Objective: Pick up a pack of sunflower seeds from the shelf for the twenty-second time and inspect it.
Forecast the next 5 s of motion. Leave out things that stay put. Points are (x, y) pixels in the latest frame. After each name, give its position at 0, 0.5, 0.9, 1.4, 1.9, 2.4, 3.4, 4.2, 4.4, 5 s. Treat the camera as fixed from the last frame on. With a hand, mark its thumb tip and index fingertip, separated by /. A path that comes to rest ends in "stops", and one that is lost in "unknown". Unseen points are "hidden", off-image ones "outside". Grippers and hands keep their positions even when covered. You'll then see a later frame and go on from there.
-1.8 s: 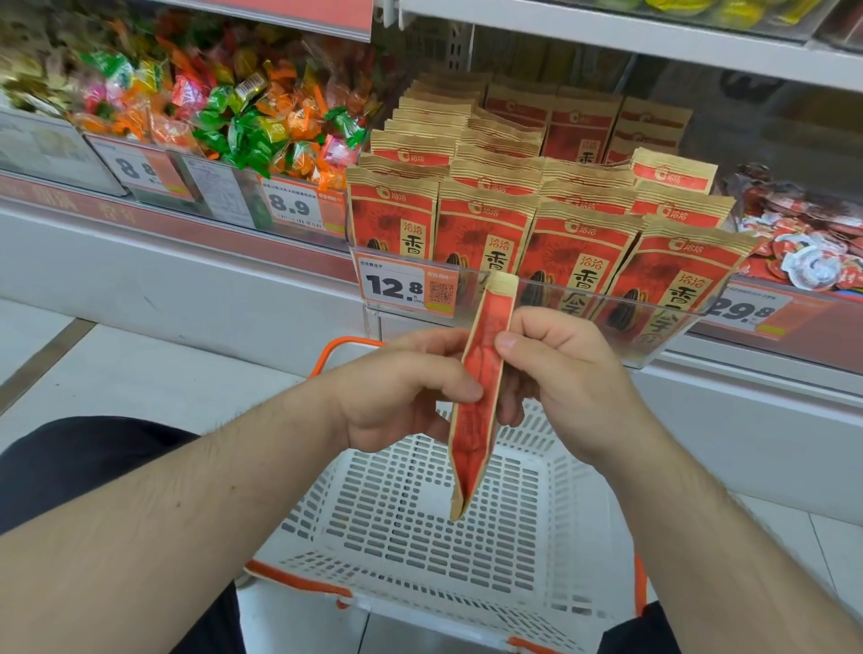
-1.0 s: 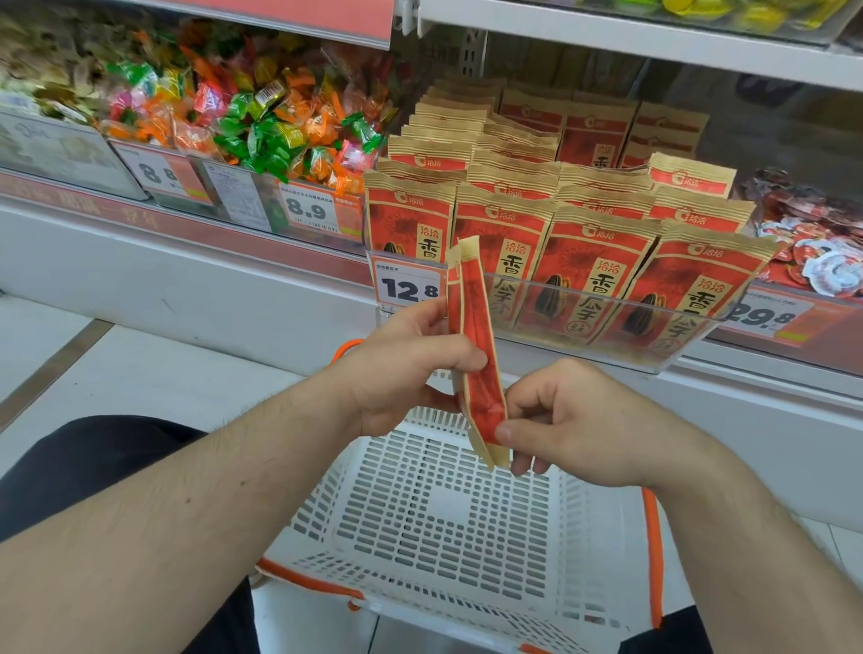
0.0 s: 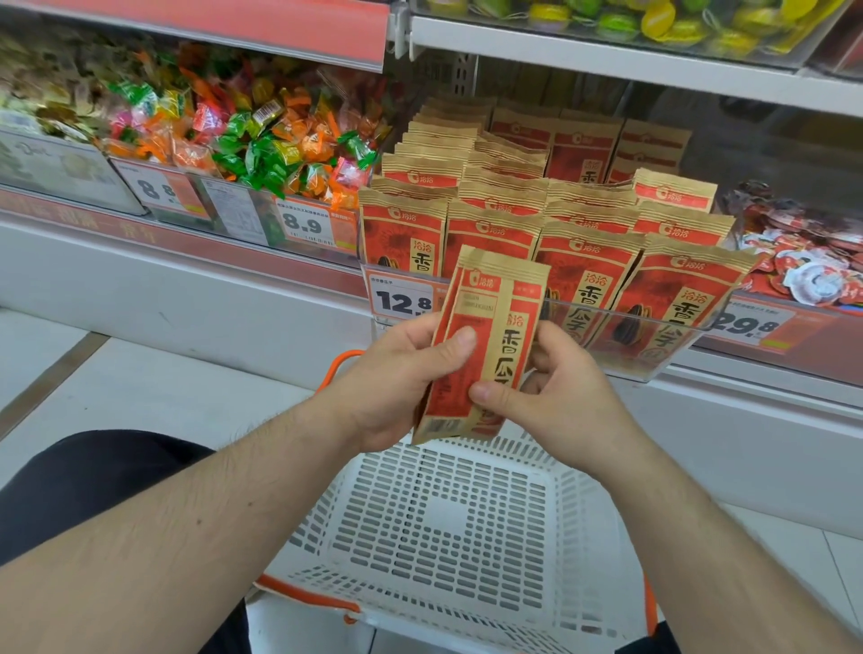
red and tan sunflower seed pack: (481, 347) (483, 379) (483, 373) (477, 370) (491, 341) (484, 359) (486, 423) (468, 373) (471, 374) (491, 362)
left hand: (483, 330)/(505, 327) (473, 338)/(487, 332) (466, 352)/(486, 330) (452, 329)/(471, 329) (469, 348)/(488, 334) (465, 342)/(492, 344) (484, 417)/(518, 422) (462, 368)/(480, 367) (464, 371)/(480, 365) (471, 351)/(507, 332)
right hand: (462, 386)/(486, 337) (508, 362)/(509, 361) (507, 367)/(501, 355) (498, 358)/(498, 345) (517, 349)/(499, 339) (518, 412)/(488, 388) (488, 364)/(492, 398) (485, 453)/(490, 471) (496, 451)/(494, 471) (479, 390)/(494, 349)

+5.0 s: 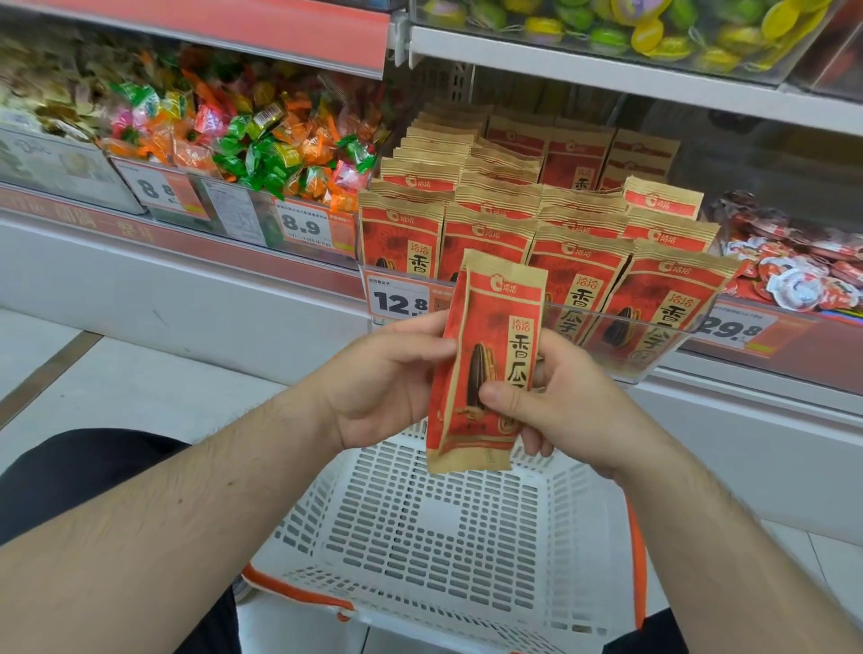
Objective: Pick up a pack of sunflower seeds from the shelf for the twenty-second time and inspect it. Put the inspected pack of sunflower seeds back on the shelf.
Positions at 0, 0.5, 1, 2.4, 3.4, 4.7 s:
red and tan sunflower seed pack: (485, 361) (483, 371) (525, 347) (657, 110) (574, 183) hidden
left hand: (466, 350)/(501, 333) (457, 331)/(484, 337) (526, 277)/(550, 301) (624, 216)/(564, 219) (605, 213)/(567, 216) (582, 194)/(582, 160)
right hand: (473, 388)/(489, 349) (515, 348)/(509, 356) (561, 317)/(556, 333) (696, 111)/(674, 122) (613, 162)/(614, 184) (644, 190)/(610, 151)

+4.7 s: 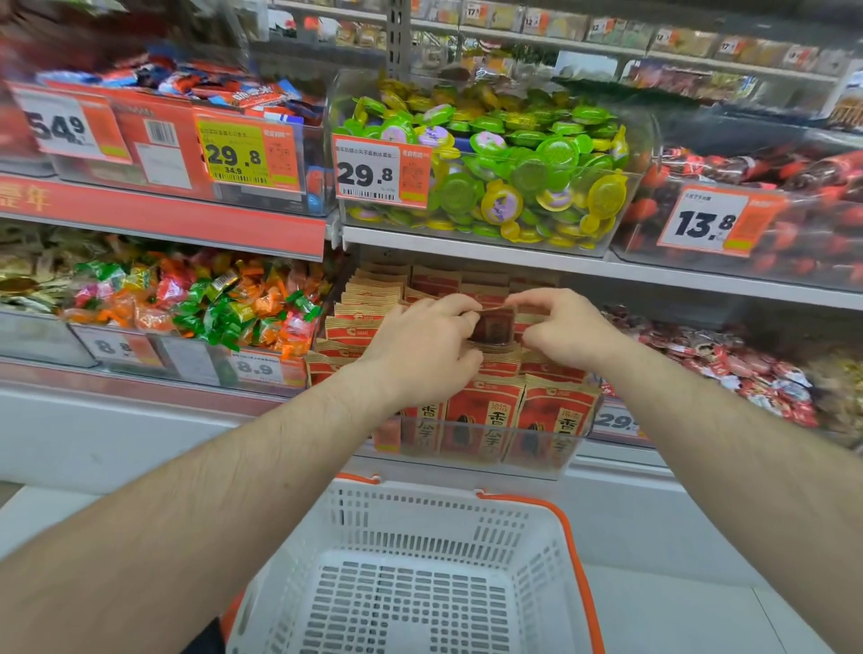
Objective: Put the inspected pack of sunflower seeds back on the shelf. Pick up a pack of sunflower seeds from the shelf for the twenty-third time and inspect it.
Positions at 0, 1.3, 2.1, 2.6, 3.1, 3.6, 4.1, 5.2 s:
red and tan sunflower seed pack: (494, 332) (450, 452) (428, 492) (425, 489) (430, 486) (430, 453) (422, 459) (429, 539)
left hand: (480, 347)/(479, 316) (429, 380)/(441, 390) (414, 464)/(420, 440) (403, 445)/(408, 446) (406, 461)/(413, 455) (410, 478)/(423, 449) (419, 478)/(416, 436) (434, 495)/(449, 511)
right hand: (528, 333)/(500, 304) (472, 386)/(466, 399) (450, 461)/(448, 469) (444, 468)/(431, 471) (448, 484)/(437, 478) (451, 532)/(438, 464) (443, 536)/(438, 474) (439, 480)/(441, 505)

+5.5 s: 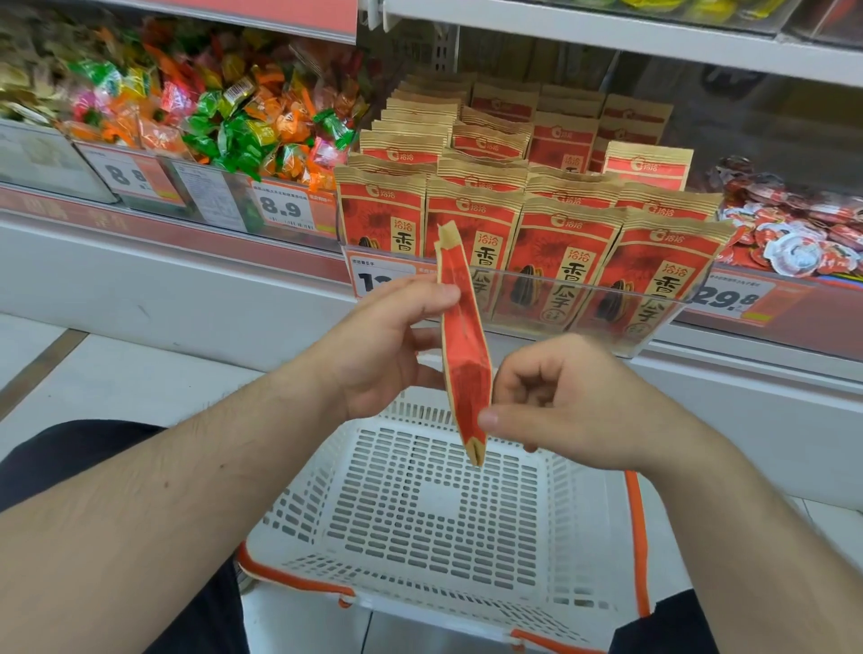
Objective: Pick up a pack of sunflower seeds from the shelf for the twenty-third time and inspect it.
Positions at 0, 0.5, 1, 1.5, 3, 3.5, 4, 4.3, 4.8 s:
red and tan sunflower seed pack: (464, 347) (462, 336) (458, 357) (476, 365) (480, 333) (481, 317) (482, 345) (459, 358) (474, 400)
left hand: (457, 300)/(472, 298) (455, 298)/(466, 293) (470, 309)/(498, 296) (456, 297)/(487, 310) (453, 324)/(470, 310) (468, 337)/(473, 302) (452, 342)/(482, 341) (474, 350)/(474, 346) (477, 417)/(498, 381)
right hand: (474, 412)/(507, 423) (481, 417)/(499, 435) (464, 364)/(474, 327) (508, 310)/(501, 320) (499, 352)/(486, 346) (516, 361)/(501, 354) (518, 361)/(484, 371) (461, 398)/(481, 384) (496, 340)/(495, 370)

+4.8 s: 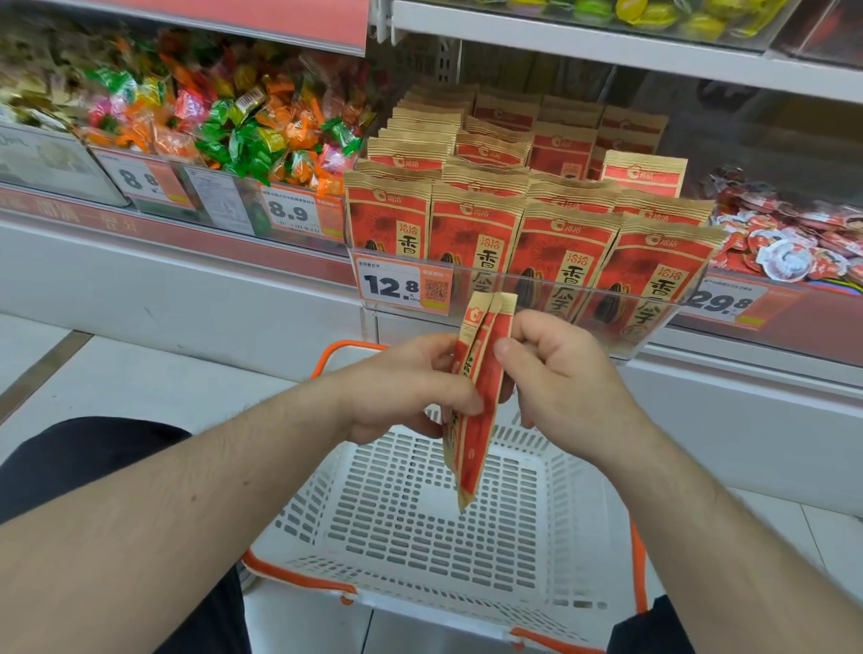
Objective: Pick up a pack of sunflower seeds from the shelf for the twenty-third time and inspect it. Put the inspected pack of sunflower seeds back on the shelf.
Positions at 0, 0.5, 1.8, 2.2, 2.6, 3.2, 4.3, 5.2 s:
red and tan sunflower seed pack: (476, 396) (485, 390) (483, 338) (479, 351) (561, 296) outside (572, 160) (569, 150)
left hand: (480, 413)/(499, 380) (482, 393)/(503, 381) (490, 332)/(504, 315) (465, 302)/(499, 322) (504, 193)/(553, 253) (539, 110)/(545, 108) (601, 204)/(556, 213) (579, 199)/(544, 199)
right hand: (498, 339)/(497, 368) (498, 336)/(508, 373) (482, 364)/(494, 322) (498, 347)/(497, 344) (588, 278)/(574, 288) (741, 75)/(748, 58) (590, 143)/(590, 142) (600, 161)/(574, 175)

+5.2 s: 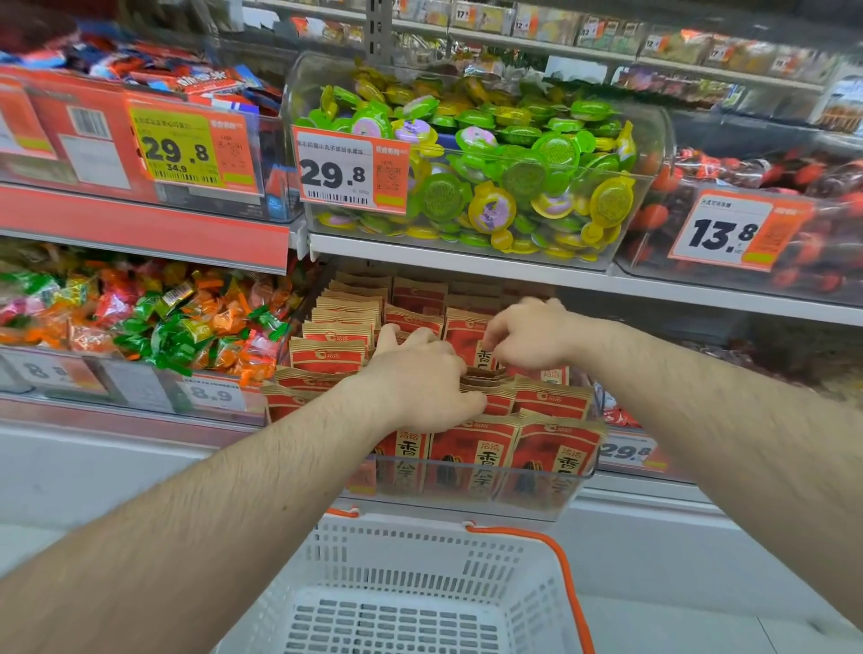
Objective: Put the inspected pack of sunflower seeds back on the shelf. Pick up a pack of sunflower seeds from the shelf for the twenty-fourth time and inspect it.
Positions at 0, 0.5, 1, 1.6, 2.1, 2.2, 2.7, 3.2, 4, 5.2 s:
red and tan sunflower seed pack: hidden hidden hidden (520, 307) (466, 397) (443, 466) (412, 581) (409, 571) (409, 569) (389, 575)
left hand: (485, 388)/(458, 375) (480, 382)/(455, 377) (477, 382)/(456, 373) (476, 384)/(456, 357) (415, 361)/(381, 363) (440, 400)/(422, 384) (394, 520)/(396, 534) (387, 544)/(390, 544) (384, 542)/(387, 544) (418, 594)/(398, 535)
right hand: (500, 345)/(481, 354) (484, 321)/(483, 337) (479, 338)/(485, 343) (563, 292)/(556, 301) (509, 372)/(507, 381) (477, 422)/(478, 433) (450, 499)/(448, 519) (456, 514)/(446, 541) (440, 553)/(431, 558) outside/(407, 607)

